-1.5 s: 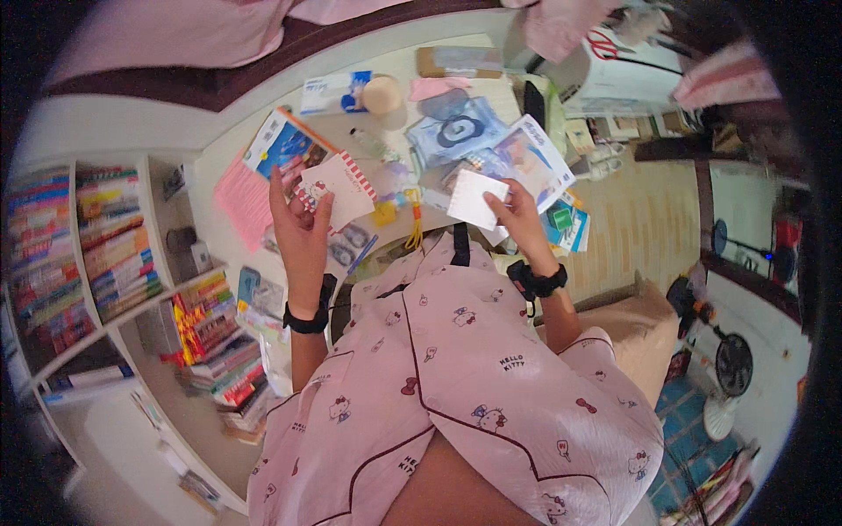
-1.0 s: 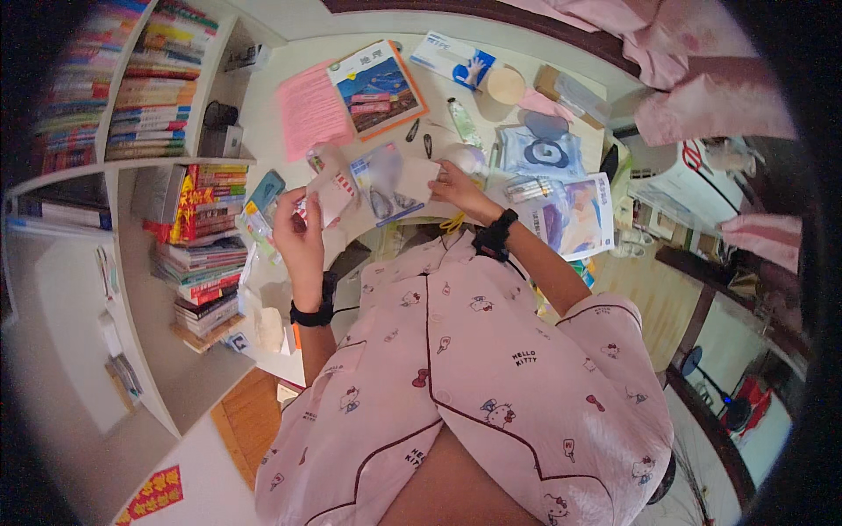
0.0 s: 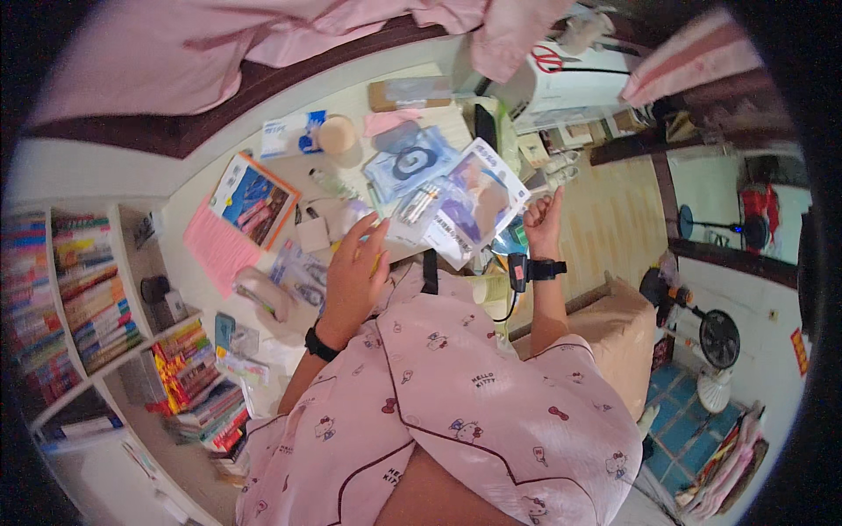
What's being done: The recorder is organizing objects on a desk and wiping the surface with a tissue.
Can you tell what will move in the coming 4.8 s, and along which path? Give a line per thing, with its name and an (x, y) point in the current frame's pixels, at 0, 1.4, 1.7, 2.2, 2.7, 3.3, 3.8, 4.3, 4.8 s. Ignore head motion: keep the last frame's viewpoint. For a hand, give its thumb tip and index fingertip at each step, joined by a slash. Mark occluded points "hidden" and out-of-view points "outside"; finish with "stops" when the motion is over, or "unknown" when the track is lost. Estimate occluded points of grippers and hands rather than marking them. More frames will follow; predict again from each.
white wet wipe: (537, 200) (418, 242) (379, 281) (300, 379) (289, 401) (272, 403) (264, 390) (268, 399) (280, 417)
small white tray with a round item: hidden hidden hidden hidden (165, 491) (166, 494) (173, 510) outside (345, 456)
left hand: (387, 255)/(389, 221) (401, 283)/(399, 264) (364, 323)/(358, 315) (331, 417)/(322, 420) (311, 447)/(299, 448) (177, 515)/(168, 515) outside outside (351, 459)/(344, 458)
right hand: (561, 186)/(545, 197) (416, 242)/(407, 228) (370, 286)/(358, 275) (302, 384)/(293, 373) (289, 408)/(280, 400) (272, 409)/(262, 403) (264, 396)/(255, 389) (268, 405)/(259, 399) (280, 420)/(272, 413)

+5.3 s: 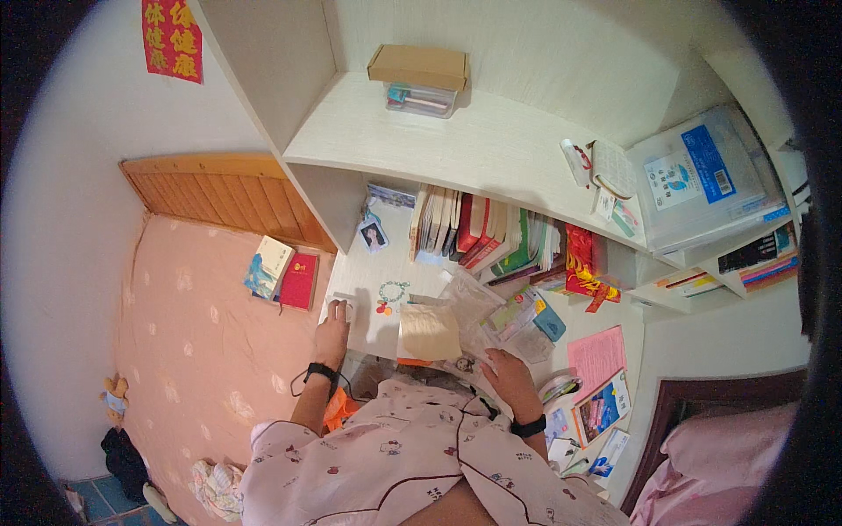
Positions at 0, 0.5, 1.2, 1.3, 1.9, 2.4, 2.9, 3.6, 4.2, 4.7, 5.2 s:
white wet wipe: (488, 363) (491, 361) (528, 390) (527, 389) (519, 376) (503, 345) (505, 346) (502, 343) hidden hidden hidden
brown cardboard box: (418, 66) (418, 66) (418, 66) (418, 66) (418, 66) (420, 59) (428, 72) (431, 86) (505, 308) (563, 380) (564, 428)
clear plastic box of photo cards: (421, 100) (421, 100) (421, 100) (421, 100) (421, 100) (436, 95) (441, 110) (437, 128) (455, 319) (488, 349) (505, 359)
left hand: (344, 318)/(341, 301) (369, 99)/(355, 45) (406, 99)/(413, 49) (410, 101)/(413, 48) (397, 86)/(391, 26) (443, 85)/(381, 67) (431, 103)/(349, 60) (430, 138)/(357, 82) (465, 360)/(441, 257) (467, 381)/(461, 301) (475, 388)/(479, 302)
right hand: (482, 363)/(490, 355) (486, 360)/(492, 348) (523, 381)/(530, 373) (522, 382)/(529, 373) (515, 372)/(522, 362) (496, 346)/(503, 335) (501, 343)/(505, 335) (494, 340)/(494, 326) (530, 354)/(496, 350) (561, 410)/(550, 403) (551, 447)/(548, 439)

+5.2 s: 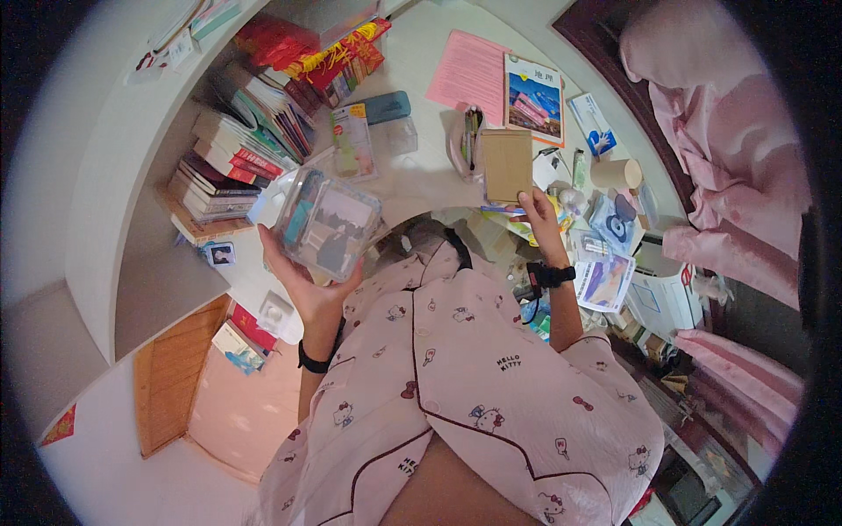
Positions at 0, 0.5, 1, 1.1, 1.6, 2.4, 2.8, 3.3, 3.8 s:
white wet wipe: hidden hidden hidden hidden hidden hidden (417, 165) (308, 251) (325, 248)
brown cardboard box: (507, 166) (516, 163) (541, 141) stops
clear plastic box of photo cards: (329, 225) (322, 228) (316, 229) (313, 231) (320, 231) (301, 253) (313, 257) (319, 259) (322, 248)
left hand: (361, 261)/(259, 224) (359, 263)/(260, 228) (350, 261)/(253, 234) (350, 262)/(253, 237) (353, 264)/(256, 236) (334, 268)/(252, 265) (343, 267)/(275, 274) (349, 260)/(281, 268) (342, 255)/(289, 263)
right hand: (522, 191)/(513, 185) (530, 189)/(519, 188) (548, 154)/(536, 161) (545, 152)/(532, 157) (532, 158)/(522, 159) (424, 205)/(414, 189) (410, 178)/(408, 161) (329, 253)/(299, 243) (345, 242)/(311, 242)

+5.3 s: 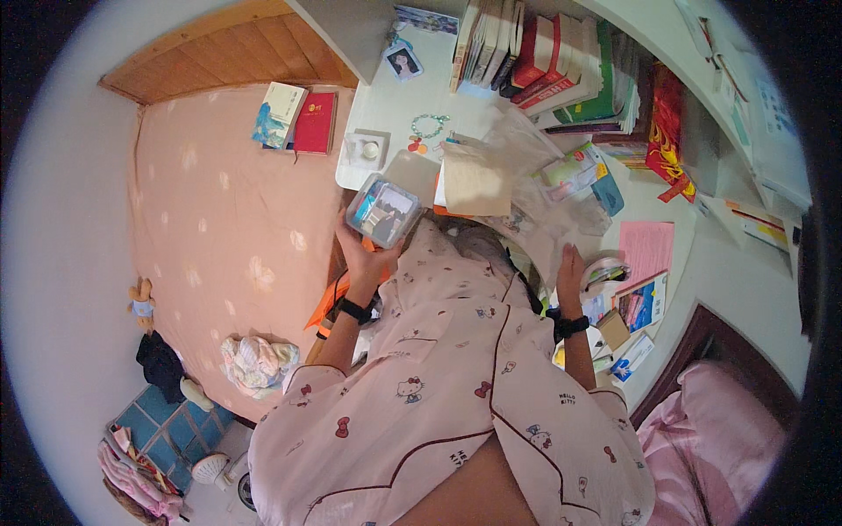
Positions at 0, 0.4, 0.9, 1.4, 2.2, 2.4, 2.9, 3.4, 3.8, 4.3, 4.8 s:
clear plastic box of photo cards: (384, 210) (396, 194) (405, 186) (405, 184) (402, 195) (403, 192) (408, 192) (423, 183) (417, 183) (419, 177) (407, 182)
beige paper tissue: (475, 180) (475, 180) (475, 180) (475, 180) (398, 173) (400, 169) (416, 172) (403, 218) (440, 189) (457, 193) (531, 202)
left hand: (400, 235)/(350, 204) (415, 216)/(369, 191) (422, 209)/(374, 181) (422, 203)/(373, 187) (413, 201)/(391, 185) (414, 200)/(392, 184) (429, 209)/(394, 186) (417, 201)/(392, 186) (433, 212)/(379, 181) (440, 205)/(427, 167) (423, 206)/(400, 166)
right hand: (565, 243)/(566, 241) (565, 239)/(562, 239) (589, 244)/(586, 246) (484, 199)/(490, 165) (406, 196)/(392, 169) (408, 189)/(400, 160) (427, 204)/(418, 173) (439, 240)/(419, 223) (497, 230)/(480, 202) (499, 241)/(503, 211) (574, 299)/(588, 295)

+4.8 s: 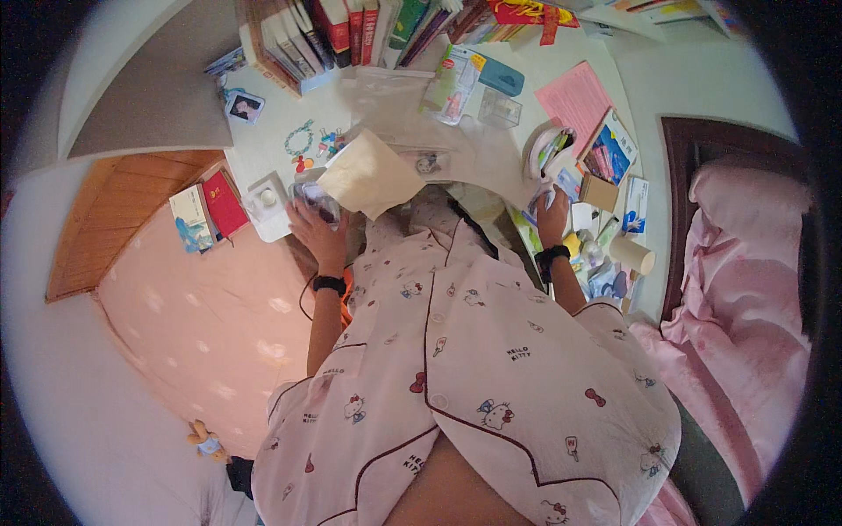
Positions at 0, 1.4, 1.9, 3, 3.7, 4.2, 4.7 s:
white wet wipe: (543, 200) (364, 141) (351, 216) (396, 262) (368, 188) (367, 126) (369, 47)
clear plastic box of photo cards: (317, 201) (298, 248) (337, 277) (328, 185) (305, 181) (356, 170) (311, 148)
left hand: (346, 210)/(300, 193) (335, 291)/(232, 237) (361, 313)/(262, 212) (360, 250)/(240, 155) (360, 209)/(226, 171) (381, 239)/(257, 130) (346, 207)/(222, 150)
right hand: (541, 192)/(552, 179) (396, 162)/(382, 146) (386, 213)/(350, 217) (365, 239)/(348, 247) (368, 122)/(324, 143) (376, 88)/(347, 124) (393, 92)/(372, 75)

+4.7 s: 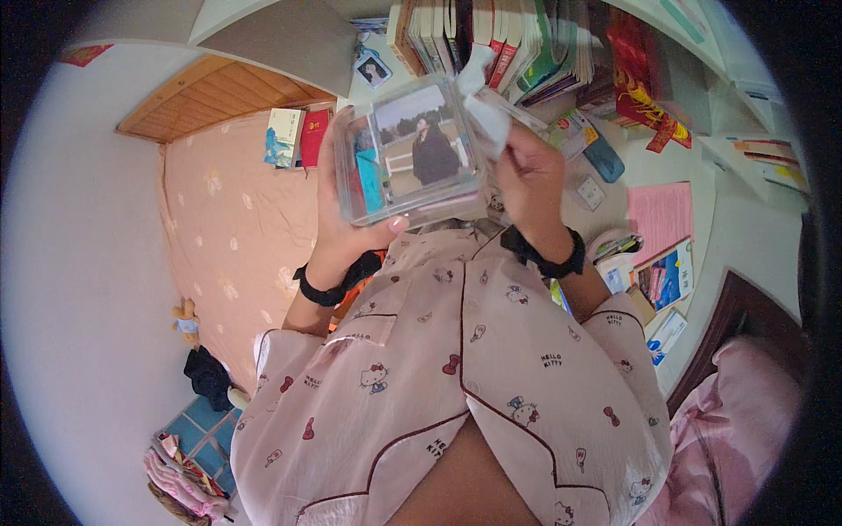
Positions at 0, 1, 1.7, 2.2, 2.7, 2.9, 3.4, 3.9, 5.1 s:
white wet wipe: (483, 105) hidden (597, 282) (597, 282) (597, 282) (597, 282) (597, 282) hidden hidden
clear plastic box of photo cards: (408, 151) (373, 181) (360, 195) (369, 194) (358, 211) (336, 203) (342, 196) (395, 133) (397, 193)
beige paper tissue: (458, 184) (458, 184) (458, 184) (459, 180) (397, 164) (412, 214) (436, 157) (428, 58) (404, 75)
left hand: (410, 213)/(339, 111) (348, 256)/(301, 156) (379, 220)/(326, 187) (384, 220)/(334, 188) (349, 258)/(317, 187) (341, 259)/(291, 171) (347, 252)/(287, 151) (404, 228)/(316, 122) (393, 279)/(324, 115)
right hand: (497, 136)/(487, 114) (433, 160)/(421, 153) (573, 229)/(583, 218) (459, 199)/(449, 169) (404, 192)/(378, 156) (408, 236)/(371, 195) (449, 149)/(419, 148) (466, 88)/(413, 82) (442, 100)/(412, 115)

